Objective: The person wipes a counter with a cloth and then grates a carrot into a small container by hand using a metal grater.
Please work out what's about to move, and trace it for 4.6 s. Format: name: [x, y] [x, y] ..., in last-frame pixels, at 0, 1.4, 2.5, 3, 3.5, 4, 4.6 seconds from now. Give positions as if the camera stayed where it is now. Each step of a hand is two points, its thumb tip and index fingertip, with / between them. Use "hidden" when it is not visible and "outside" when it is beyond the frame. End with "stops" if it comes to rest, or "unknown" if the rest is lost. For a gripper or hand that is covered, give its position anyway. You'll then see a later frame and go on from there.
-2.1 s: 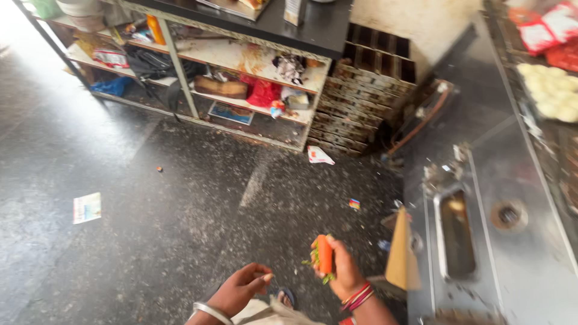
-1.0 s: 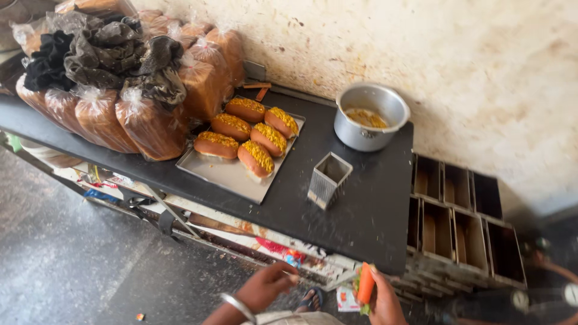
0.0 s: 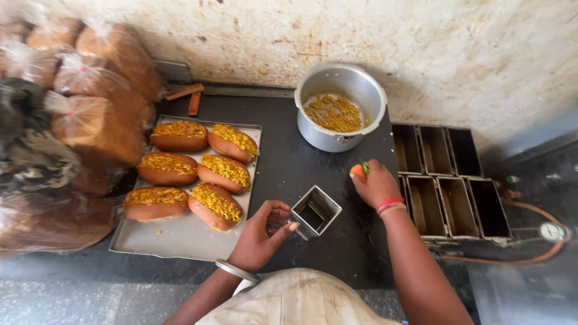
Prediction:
orange carrot piece: [359, 172] [361, 179] [381, 230] [357, 228] [295, 169] hidden hidden
bunch of chopped green vegetables: [366, 168] [374, 183] [380, 177] stops
metal box grater: [314, 212] [314, 212] [344, 222] [231, 217] [163, 310] outside outside
left hand: [294, 228]/[286, 210] [289, 233]/[275, 210] [338, 245]/[347, 198] [243, 241]/[211, 194] outside/[73, 324] outside outside
right hand: [353, 174]/[368, 167] [367, 186]/[369, 173] [391, 221]/[376, 220] [352, 236]/[348, 216] [296, 177]/[288, 154] outside outside

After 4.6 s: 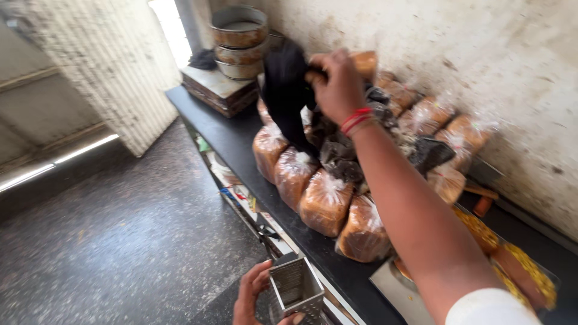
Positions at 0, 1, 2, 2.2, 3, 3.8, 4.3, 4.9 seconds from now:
metal box grater: [295, 291] outside outside outside outside outside outside outside
black cloth: [287, 88] outside outside outside outside outside outside outside
left hand: [296, 308]/[265, 261] outside outside outside outside outside outside outside
right hand: [307, 77]/[312, 69] outside outside outside outside outside outside outside

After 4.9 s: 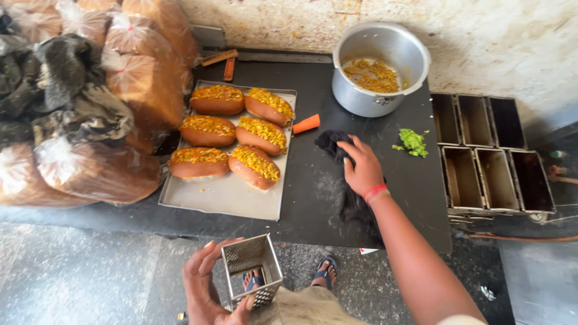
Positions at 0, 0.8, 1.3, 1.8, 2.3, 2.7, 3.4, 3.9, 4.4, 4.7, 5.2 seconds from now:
metal box grater: [251, 271] [269, 252] [275, 246] [306, 255] [285, 257] [289, 261] [247, 268] [258, 270] [253, 272] [286, 261] [288, 273]
black cloth: [350, 188] [401, 241] [361, 267] [420, 234] [328, 286] [413, 210] [318, 288] [372, 238] [440, 290] [401, 230] [430, 281]
left hand: [255, 292]/[208, 245] [264, 276]/[233, 214] [272, 275]/[244, 215] [302, 285]/[277, 222] [288, 284]/[253, 227] [288, 285]/[256, 228] [248, 294]/[206, 241] [256, 299]/[216, 242] [257, 298]/[212, 247] [286, 287]/[250, 232] [293, 305]/[261, 251]
right hand: [345, 160]/[340, 141] [419, 207]/[425, 186] [316, 247]/[300, 244] [431, 199]/[433, 179] [349, 282]/[328, 271] [424, 192]/[429, 177] [336, 285]/[318, 274] [344, 205]/[344, 185] [480, 255]/[484, 249] [389, 230]/[392, 212] [466, 245]/[468, 246]

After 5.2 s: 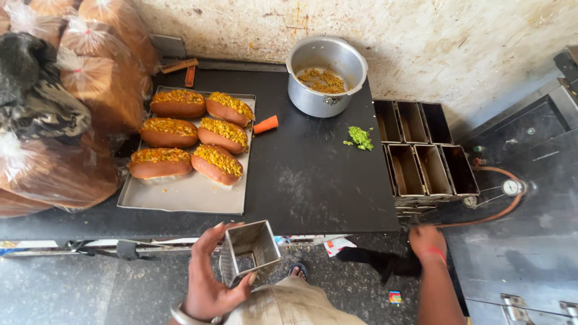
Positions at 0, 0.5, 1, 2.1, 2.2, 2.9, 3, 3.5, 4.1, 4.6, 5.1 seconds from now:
orange carrot piece: [266, 125] [266, 125] [266, 125] [266, 125] [266, 125] [266, 125] [263, 119] [312, 104] [397, 214] [392, 183] [387, 176]
metal box grater: [250, 251] [219, 248] outside [323, 199] [329, 192] [336, 181] stops
black cloth: [384, 262] [298, 271] [56, 259] hidden hidden [3, 136] [3, 136] hidden hidden hidden hidden
left hand: [255, 277]/[222, 228] [217, 273]/[169, 235] outside [312, 215]/[309, 163] [325, 206]/[318, 154] [292, 224]/[250, 185] [282, 229]/[238, 194] [249, 200]/[239, 175] [308, 193]/[305, 179] [302, 201]/[295, 192] [284, 312]/[272, 305]
right hand: [412, 227]/[414, 229] [306, 272]/[301, 261] [39, 204]/[30, 195] [331, 287]/[327, 267] [359, 268]/[352, 252] [276, 129]/[258, 109] [276, 126]/[258, 111] [323, 120]/[320, 100] [396, 230]/[402, 210] [396, 198]/[392, 179] [392, 190]/[382, 173]

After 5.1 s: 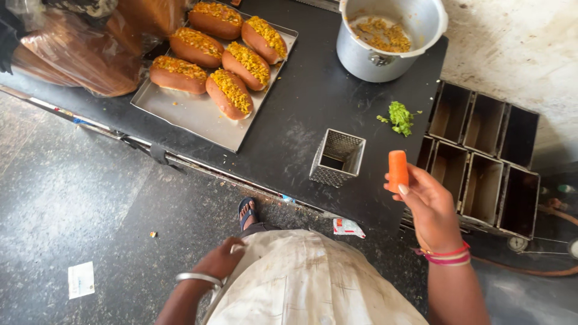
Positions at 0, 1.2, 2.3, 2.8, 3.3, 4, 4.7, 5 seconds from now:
orange carrot piece: [398, 171] [388, 193] [429, 170] [423, 165] [420, 166] [411, 165] [399, 166] [395, 171]
metal box grater: [338, 157] [338, 157] [358, 167] [359, 166] [360, 167] [361, 166] stops
left hand: [245, 261]/[239, 250] [400, 133]/[385, 130] [402, 138]/[385, 150] [401, 135]/[384, 149] [401, 136]/[386, 151] [399, 131]/[387, 149] [377, 123]/[402, 115] [369, 125]/[401, 110]
right hand: [400, 190]/[399, 167] [393, 206]/[381, 195] [391, 168]/[390, 168] [387, 165]/[385, 174] [389, 165]/[387, 175] [390, 163]/[387, 179] [388, 164]/[383, 177] [383, 168]/[381, 182]

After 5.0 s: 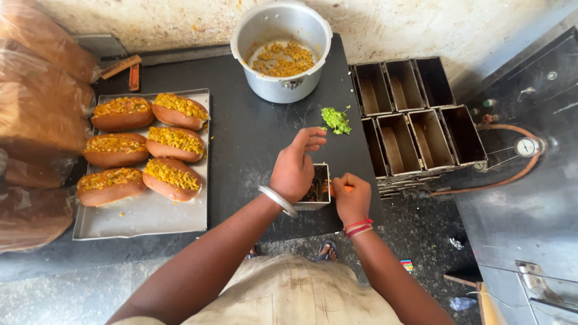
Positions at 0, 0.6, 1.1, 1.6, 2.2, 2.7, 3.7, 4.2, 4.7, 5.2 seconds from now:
orange carrot piece: [341, 190] [340, 187] [341, 192] [338, 189] [335, 189] [336, 188] [332, 183] stops
right hand: [335, 177]/[339, 190] [336, 177]/[339, 191] [334, 176]/[341, 193] [338, 179]/[341, 195] [337, 179]/[340, 194] [335, 177]/[340, 190] [342, 172]/[343, 185] [337, 168]/[339, 179] [335, 170]/[334, 183] [341, 171]/[339, 183]

